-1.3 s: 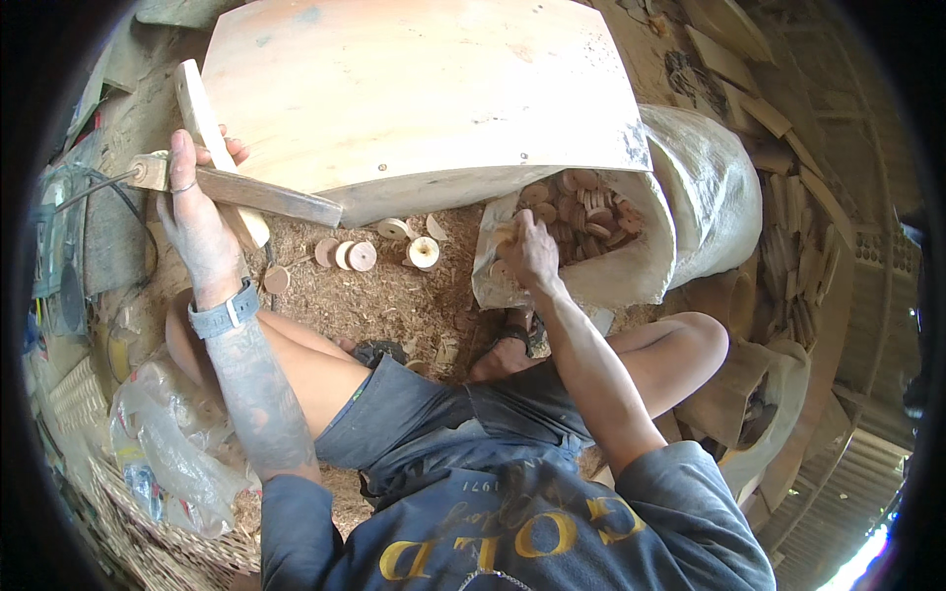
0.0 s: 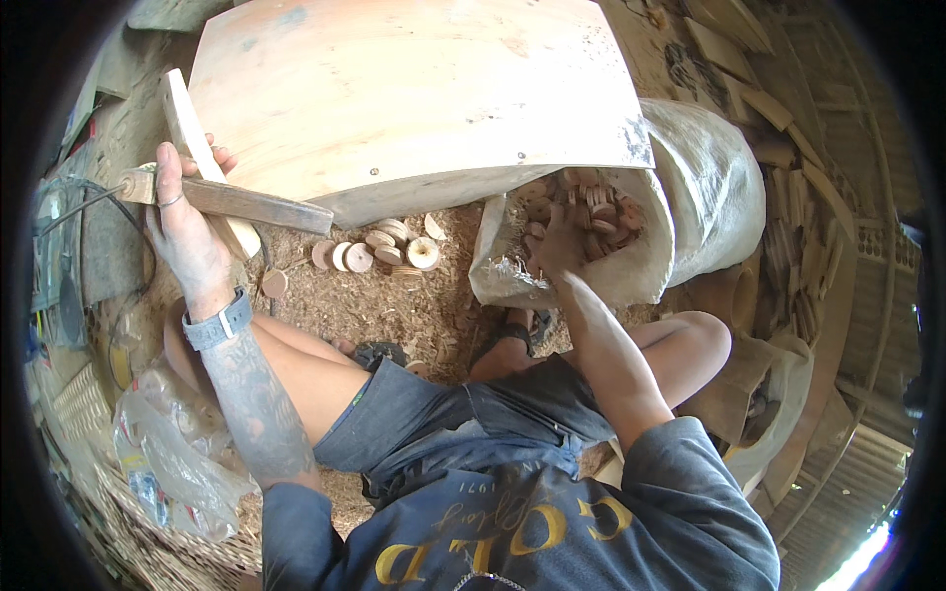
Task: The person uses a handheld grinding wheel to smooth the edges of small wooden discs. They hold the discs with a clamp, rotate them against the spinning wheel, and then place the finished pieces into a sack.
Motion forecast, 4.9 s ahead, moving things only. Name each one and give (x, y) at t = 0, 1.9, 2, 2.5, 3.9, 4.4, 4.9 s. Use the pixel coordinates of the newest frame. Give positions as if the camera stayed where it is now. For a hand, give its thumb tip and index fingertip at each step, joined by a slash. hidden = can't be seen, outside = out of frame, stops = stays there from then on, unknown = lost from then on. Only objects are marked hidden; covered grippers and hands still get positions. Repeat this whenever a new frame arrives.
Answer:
second handful of wooden discs: hidden (589, 251) (588, 253) (561, 240) (367, 242) stops
right hand: (531, 236)/(547, 210) (581, 276)/(581, 245) (582, 273)/(583, 243) (557, 260)/(566, 215) (553, 248)/(561, 233) (546, 252)/(566, 251) (576, 234)/(539, 234)

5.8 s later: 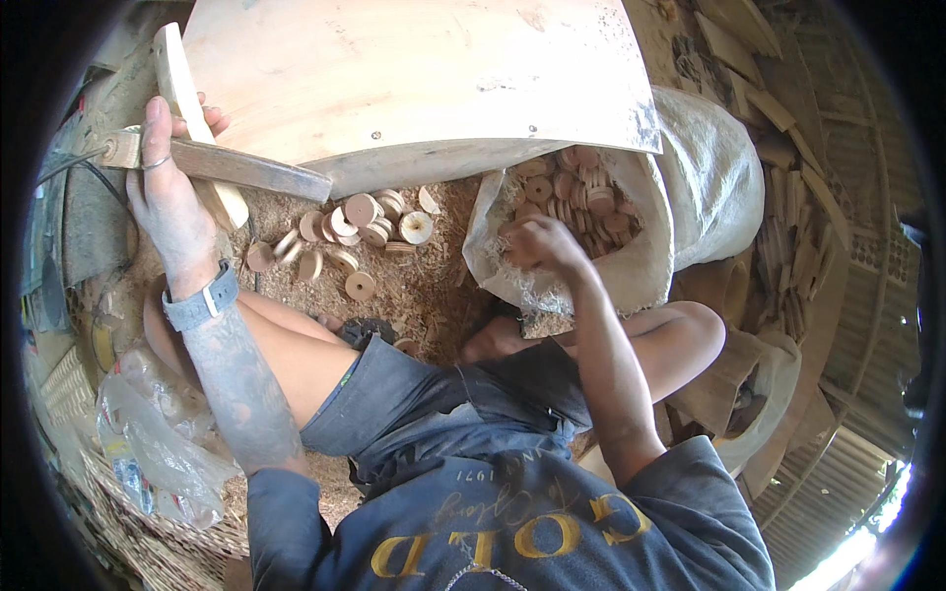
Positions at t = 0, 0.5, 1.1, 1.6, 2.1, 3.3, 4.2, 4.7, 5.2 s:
fourth handful of wooden discs: hidden hidden (556, 236) (518, 246) (538, 229) (376, 282) stops
left hand: (156, 108)/(184, 120) (157, 107)/(180, 125) (160, 106)/(184, 123) (159, 105)/(184, 117) (159, 104)/(187, 113) (159, 103)/(190, 104) (165, 104)/(194, 105) (160, 107)/(191, 105) (159, 106)/(190, 97)
right hand: (516, 237)/(511, 227) (543, 263)/(544, 259) (563, 229)/(559, 222) (514, 250)/(522, 228) (559, 212)/(532, 205) (491, 232)/(492, 215) (545, 230)/(537, 231) (537, 225)/(540, 220) (540, 225)/(551, 223)

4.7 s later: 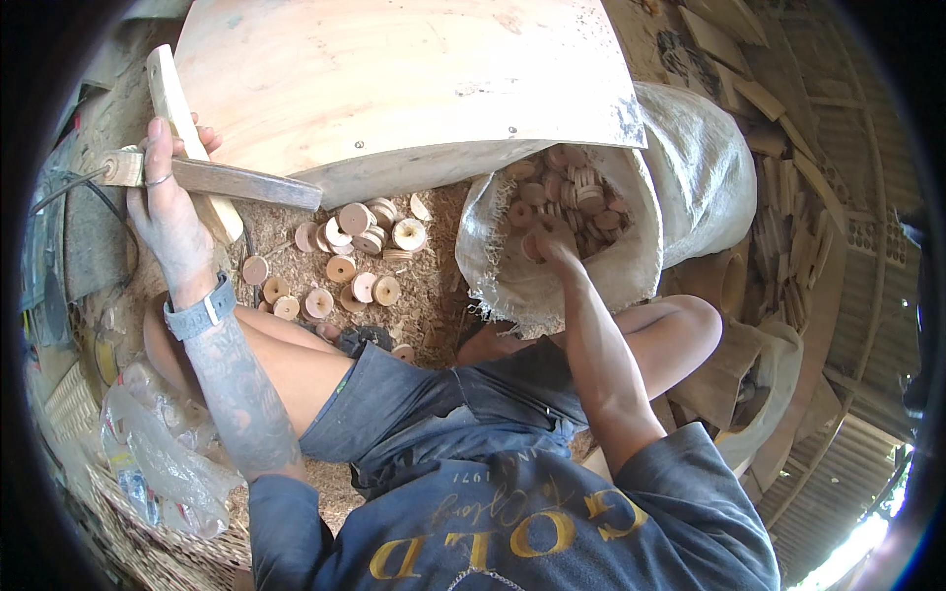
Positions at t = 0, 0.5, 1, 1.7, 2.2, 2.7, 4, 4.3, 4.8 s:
fifth handful of wooden discs: hidden hidden (544, 233) (517, 212) (531, 212) (463, 235) (363, 263) stops
sixth handful of wooden discs: hidden hidden hidden hidden hidden hidden hidden (508, 212) (503, 254)
right hand: (530, 227)/(532, 222) (532, 227)/(544, 224) (540, 225)/(542, 225) (509, 212)/(526, 202) (549, 199)/(522, 195) (471, 220)/(450, 219) (521, 216)/(521, 214) (491, 223)/(494, 218) (495, 250)/(495, 242)

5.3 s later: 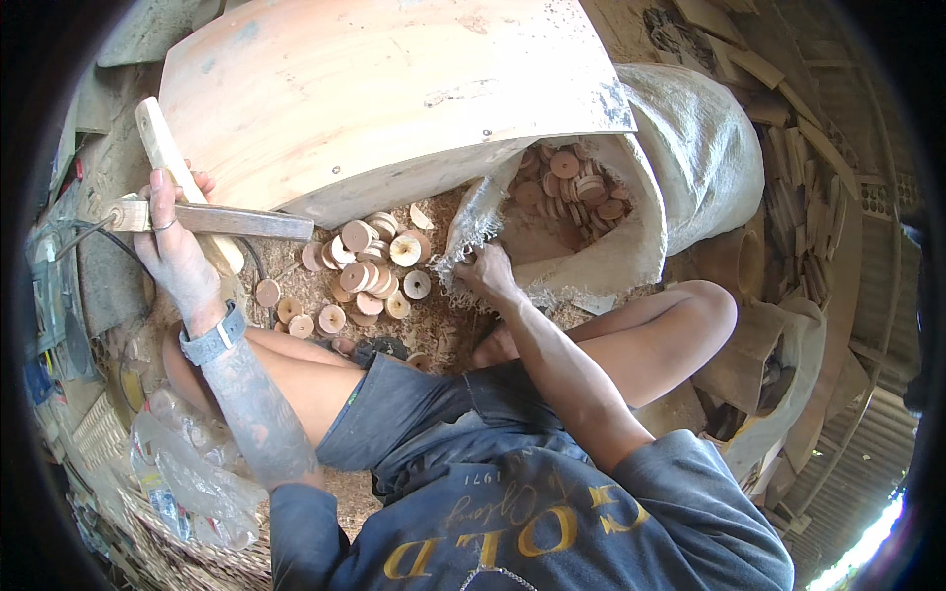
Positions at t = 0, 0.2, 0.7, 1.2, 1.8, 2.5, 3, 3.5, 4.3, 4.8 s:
sixth handful of wooden discs: (491, 254) (482, 254) (454, 253) (377, 266) stops
seventh handful of wooden discs: hidden hidden hidden hidden hidden (524, 225) (484, 239) (403, 226) stops
left hand: (155, 175)/(178, 163) (152, 176)/(177, 166) (152, 175)/(178, 168) (150, 175)/(175, 164) (153, 176)/(177, 163) (157, 176)/(182, 173) (162, 172)/(186, 173) (161, 173)/(185, 172) (157, 174)/(181, 167) (160, 173)/(183, 182)
right hand: (459, 266)/(469, 257) (454, 274)/(469, 268) (457, 257)/(460, 227) (402, 263)/(390, 235) (477, 229)/(481, 209) (516, 252)/(526, 250) (503, 222)/(475, 228) (444, 218)/(441, 220) (542, 202)/(551, 197) (593, 204)/(596, 184)

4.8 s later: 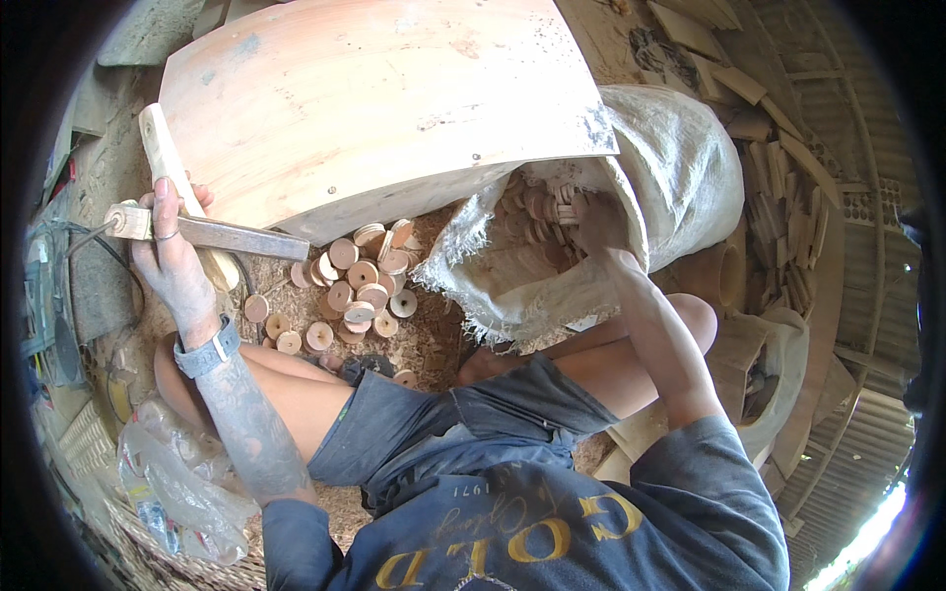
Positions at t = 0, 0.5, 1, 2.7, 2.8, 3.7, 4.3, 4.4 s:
eighth handful of wooden discs: hidden hidden (600, 219) (551, 255) (553, 247) (451, 270) (462, 271) (464, 271)
right hand: (575, 224)/(578, 204) (542, 254)/(548, 243) (608, 217)/(604, 222) (543, 267)/(557, 235) (543, 265)/(559, 232) (451, 287)/(456, 248) (456, 270)/(469, 248) (450, 274)/(462, 251)

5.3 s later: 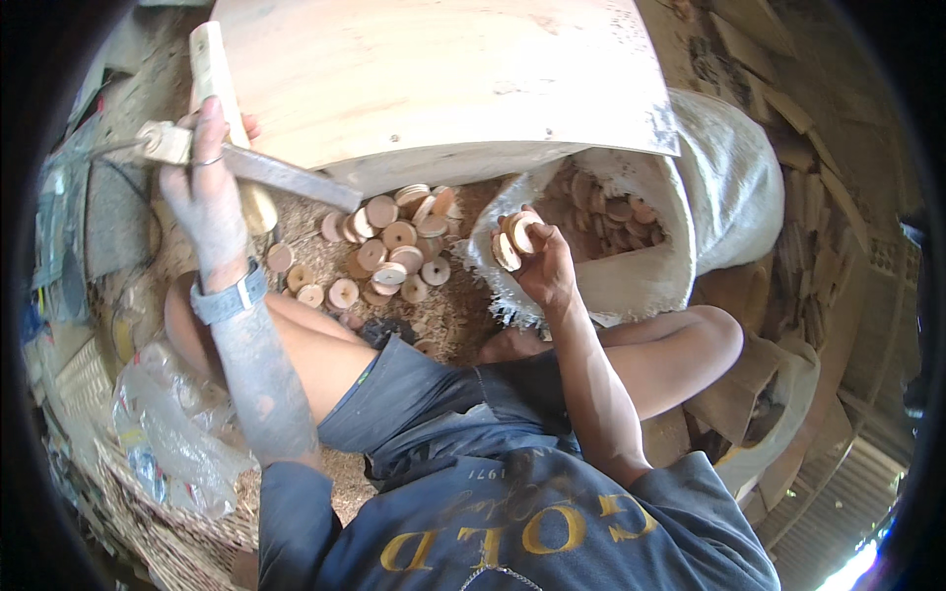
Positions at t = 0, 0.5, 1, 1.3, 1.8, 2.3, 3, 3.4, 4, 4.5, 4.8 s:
eighth handful of wooden discs: (514, 239) (398, 257) (379, 250) stops
ninth handful of wooden discs: hidden hidden hidden hidden hidden hidden hidden hidden (599, 225) (592, 226) (449, 268)
right hand: (534, 227)/(521, 212) (411, 225)/(390, 223) (594, 234)/(593, 227) (613, 309)/(611, 303) (621, 234)/(616, 210) (627, 224)/(628, 221) (605, 218)/(597, 194) (594, 210)/(589, 192) (602, 223)/(598, 200) (596, 226)/(599, 217) (462, 286)/(467, 268)

